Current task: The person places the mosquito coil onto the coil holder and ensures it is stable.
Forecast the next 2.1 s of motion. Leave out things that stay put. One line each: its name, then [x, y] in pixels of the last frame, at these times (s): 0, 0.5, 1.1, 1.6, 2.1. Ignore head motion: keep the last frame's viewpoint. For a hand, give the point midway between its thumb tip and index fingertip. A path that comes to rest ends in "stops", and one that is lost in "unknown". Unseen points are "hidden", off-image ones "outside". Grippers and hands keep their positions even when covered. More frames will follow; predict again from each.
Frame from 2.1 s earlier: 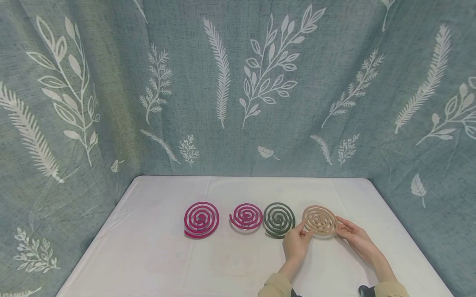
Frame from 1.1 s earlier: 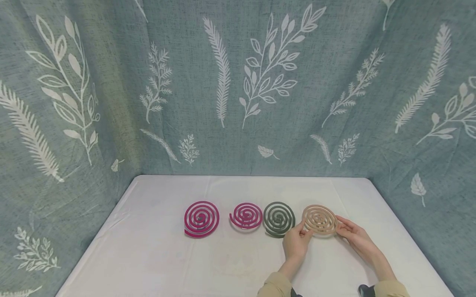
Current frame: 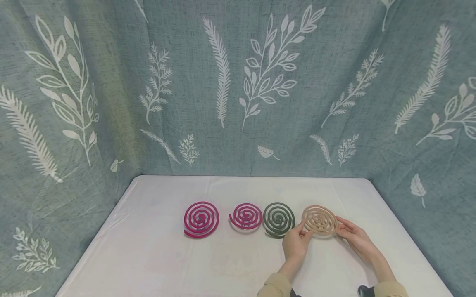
left hand: [296, 222] [296, 222] [296, 222] [296, 225] [297, 234]

